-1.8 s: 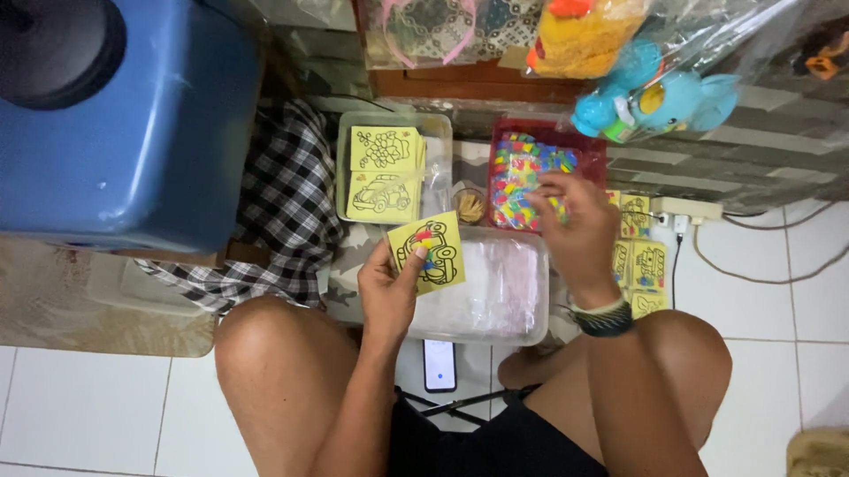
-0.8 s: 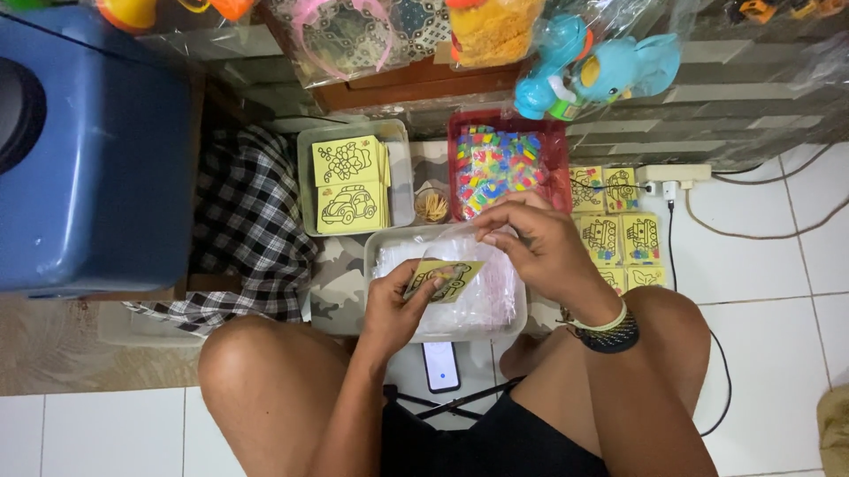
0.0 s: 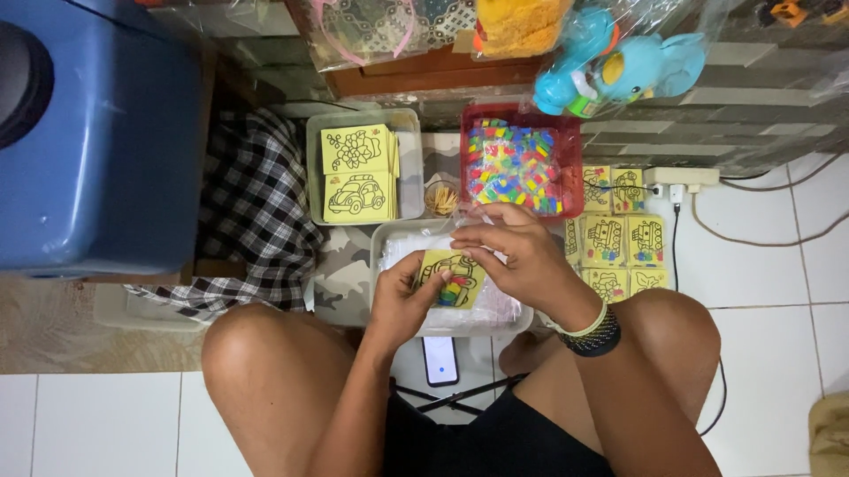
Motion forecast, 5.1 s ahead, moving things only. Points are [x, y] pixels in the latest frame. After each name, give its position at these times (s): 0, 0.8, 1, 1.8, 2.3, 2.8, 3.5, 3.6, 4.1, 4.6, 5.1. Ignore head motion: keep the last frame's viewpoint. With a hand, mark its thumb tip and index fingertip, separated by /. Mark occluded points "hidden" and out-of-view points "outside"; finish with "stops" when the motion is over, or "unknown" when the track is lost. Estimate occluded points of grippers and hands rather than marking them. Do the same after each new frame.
left hand: [455, 273]/[458, 262] [453, 274]/[449, 254] [444, 264]/[441, 243] [429, 266]/[406, 214] [449, 268]/[452, 249] [448, 268]/[446, 235] [432, 264]/[430, 247] [433, 264]/[429, 248] [431, 266]/[426, 241] [429, 262]/[435, 251] [424, 255]/[424, 252]
right hand: [468, 252]/[454, 240] [472, 245]/[474, 243] [472, 244]/[474, 242] [495, 244]/[489, 254] [498, 241]/[493, 246] [483, 258]/[479, 237] [477, 258]/[475, 242] [479, 258]/[478, 240] [480, 257]/[479, 241] [476, 257]/[475, 240] [478, 254]/[476, 252]

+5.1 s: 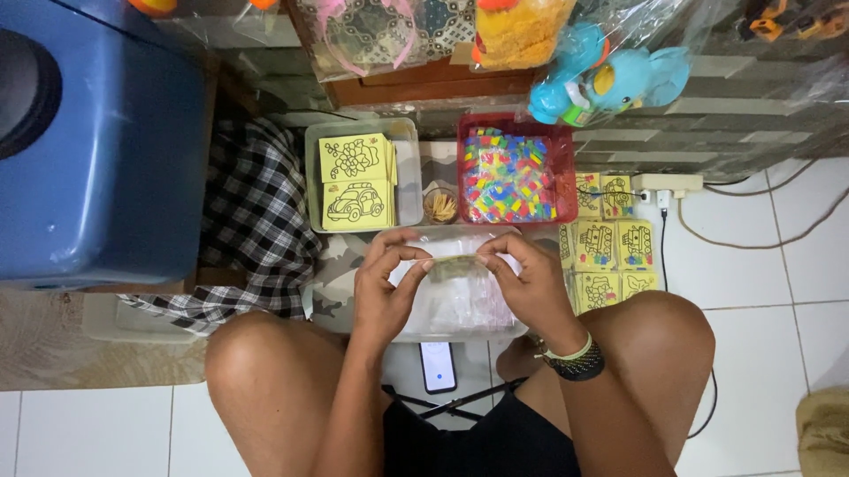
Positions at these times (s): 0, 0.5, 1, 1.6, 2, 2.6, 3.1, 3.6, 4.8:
bagged yellow car picture card with colour packet: [456, 266] [454, 272] [459, 267] [569, 247] [724, 257] [619, 219] [624, 196] [618, 190] [618, 197]
left hand: [428, 258]/[428, 255] [431, 265]/[420, 260] [425, 260]/[418, 259] [447, 279]/[441, 263] [468, 309]/[468, 277] [468, 314]/[462, 277] [466, 312]/[463, 274] [467, 314]/[464, 275] [456, 287]/[459, 274]
right hand: [481, 256]/[479, 255] [484, 262]/[485, 224] [488, 258]/[490, 240] [585, 253]/[590, 241] [748, 269]/[760, 265] [642, 228]/[633, 217] [612, 217]/[611, 219] [593, 217]/[594, 212] [655, 303]/[647, 296]

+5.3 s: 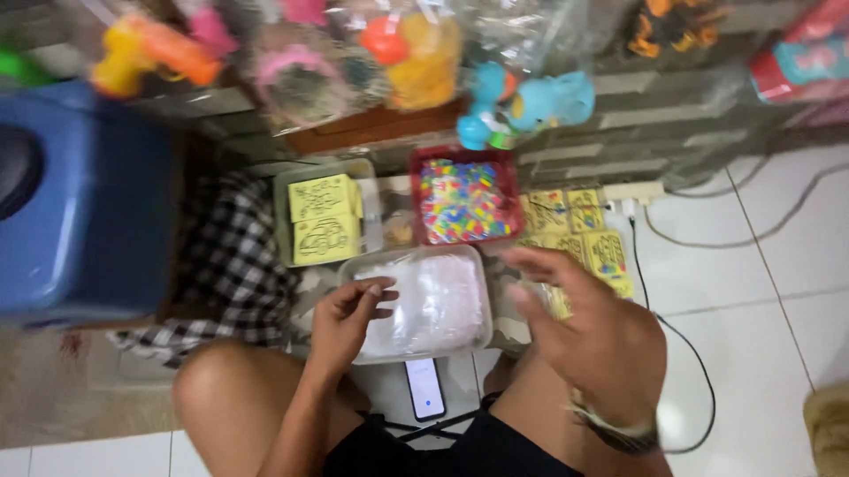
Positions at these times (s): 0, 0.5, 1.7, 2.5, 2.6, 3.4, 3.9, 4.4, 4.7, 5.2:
clear plastic bag: hidden [398, 234] [410, 285] [412, 275] [416, 276] [423, 272] [371, 271] [358, 274] [351, 271] [397, 285]
yellow car picture card: [322, 240] [322, 240] [322, 240] [322, 240] [322, 240] [322, 240] [322, 240] [324, 239] [308, 226] [454, 219]
left hand: [378, 288]/[391, 286] [370, 267]/[378, 266] [412, 295]/[413, 286] [409, 301]/[406, 265] [404, 289]/[405, 260] [407, 294]/[413, 283] [370, 293]/[376, 279] [360, 290]/[366, 278] [354, 288]/[362, 277] [395, 300]/[398, 295]
right hand: [515, 288]/[517, 253] [415, 257]/[431, 226] [407, 297]/[413, 243] [397, 292]/[401, 279] [405, 285]/[402, 258] [452, 238]/[436, 225] [354, 250]/[357, 213] [357, 246]/[354, 218] [340, 230]/[339, 216] [512, 211]/[520, 205]

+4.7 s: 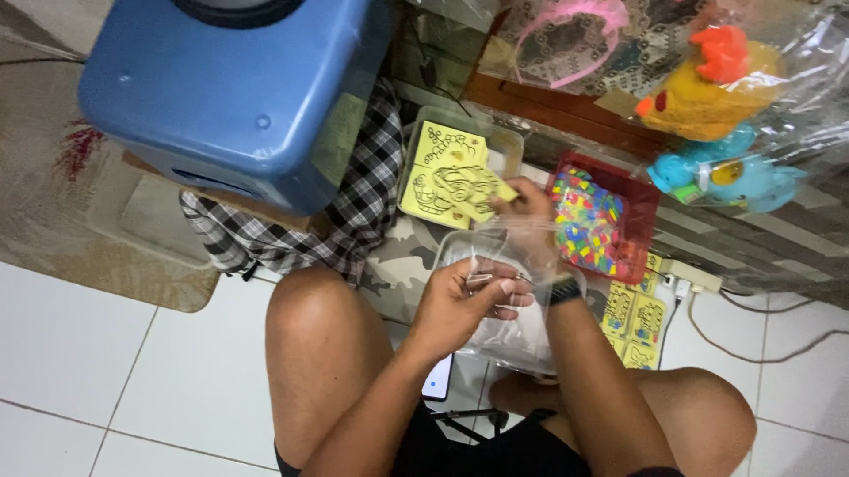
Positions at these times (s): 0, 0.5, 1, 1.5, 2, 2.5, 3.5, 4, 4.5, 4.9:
clear plastic bag: [511, 262] [541, 293] [547, 301] [555, 307] [547, 310] [575, 304] [552, 307] [534, 268] [511, 260] [518, 262]
yellow car picture card: [471, 189] [666, 267] [653, 287] [644, 300] [585, 312] [596, 311] [570, 314] [549, 278] [521, 269] [528, 272]
left hand: [511, 283]/[517, 273] [534, 309]/[536, 304] [543, 321]/[546, 312] [549, 322]/[554, 318] [546, 323]/[546, 320] [568, 312]/[564, 313] [560, 306]/[554, 303] [537, 285]/[533, 271] [512, 275]/[507, 263] [517, 276]/[512, 265]
right hand: [481, 202]/[488, 188] [700, 278]/[714, 277] [664, 271]/[658, 269] [655, 273]/[642, 278] [596, 284]/[592, 285] [616, 284]/[614, 274] [577, 301]/[581, 283] [661, 242]/[661, 235] [576, 250]/[582, 236] [608, 240]/[605, 234]

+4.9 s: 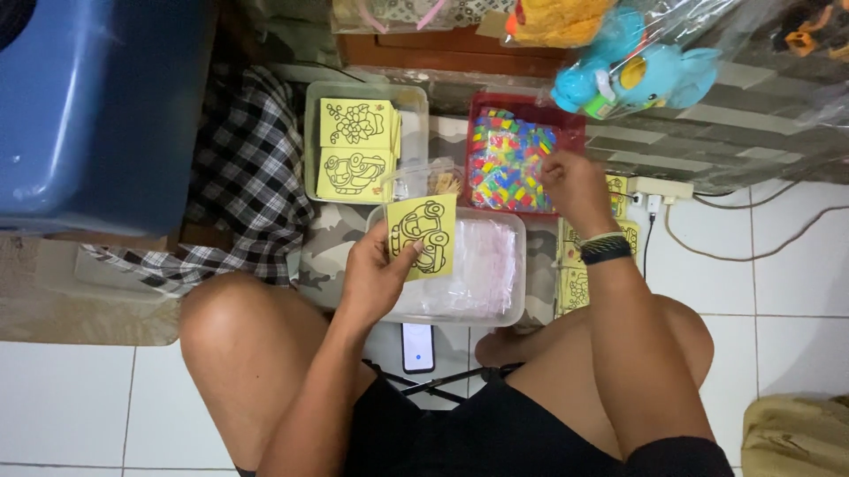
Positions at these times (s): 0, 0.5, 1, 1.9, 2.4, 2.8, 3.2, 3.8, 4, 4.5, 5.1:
clear plastic bag: [423, 227] [427, 229] [465, 241] [458, 238] [458, 246] [461, 259] [462, 253] [455, 242] [367, 194] [354, 191] [364, 193]
yellow car picture card: [422, 237] [425, 238] [463, 250] [457, 245] [456, 254] [459, 267] [460, 262] [454, 249] [372, 202] [360, 200] [369, 202]
small packet of coloured pieces: hidden [533, 157] [518, 198] [500, 206] [480, 221] [481, 239] [474, 240] [468, 266] [408, 217] [393, 214] [397, 217]
left hand: [424, 241]/[419, 232] [430, 242]/[425, 233] [459, 258]/[460, 241] [454, 253]/[457, 235] [459, 261]/[459, 244] [460, 273]/[463, 253] [466, 266]/[467, 245] [458, 263]/[458, 235] [376, 216]/[371, 202] [363, 210]/[356, 198] [368, 213]/[366, 200]
right hand: [545, 175]/[541, 169] [532, 172]/[526, 172] [523, 208]/[533, 200] [503, 216]/[501, 178] [484, 220]/[476, 200] [495, 231]/[487, 227] [497, 229]/[494, 214] [482, 235]/[479, 241] [499, 221]/[497, 210] [451, 210]/[448, 188] [457, 188]/[454, 185]

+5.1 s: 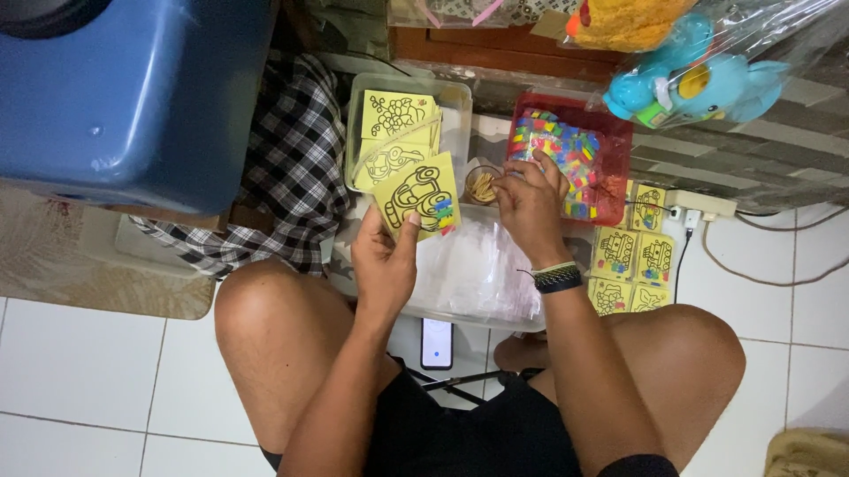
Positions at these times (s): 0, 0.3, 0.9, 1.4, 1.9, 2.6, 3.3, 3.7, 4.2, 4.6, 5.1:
clear plastic bag: [413, 189] [425, 197] [493, 239] [514, 256] [519, 253] [510, 238] [506, 246] [508, 254] [522, 248] [514, 247] [524, 251]
yellow car picture card: [417, 199] [428, 205] [491, 244] [512, 262] [517, 261] [508, 248] [504, 254] [507, 261] [520, 258] [512, 257] [522, 259]
small packet of coloured pieces: [443, 216] [451, 225] [495, 258] [519, 275] [526, 280] [518, 265] [512, 270] [513, 277] [524, 278] [517, 274] [526, 279]
small wooden stick: [496, 182] [522, 179] [570, 231] [558, 237] [538, 246] hidden hidden hidden hidden hidden hidden
left hand: [415, 209]/[414, 196] [426, 215]/[426, 204] [469, 253]/[480, 240] [493, 267]/[504, 255] [505, 265]/[511, 256] [504, 249]/[506, 238] [487, 244]/[492, 237] [472, 232]/[474, 223] [488, 249]/[489, 222] [488, 241]/[476, 193] [498, 252]/[503, 229]
right hand: [497, 190]/[494, 188] [527, 177]/[531, 174] [590, 230]/[603, 236] [576, 229]/[584, 228] [549, 234]/[553, 231] [560, 231]/[558, 212] [533, 239]/[527, 239] [537, 239]/[531, 248] [557, 230]/[547, 234] [553, 232]/[542, 243] [572, 220]/[560, 251]

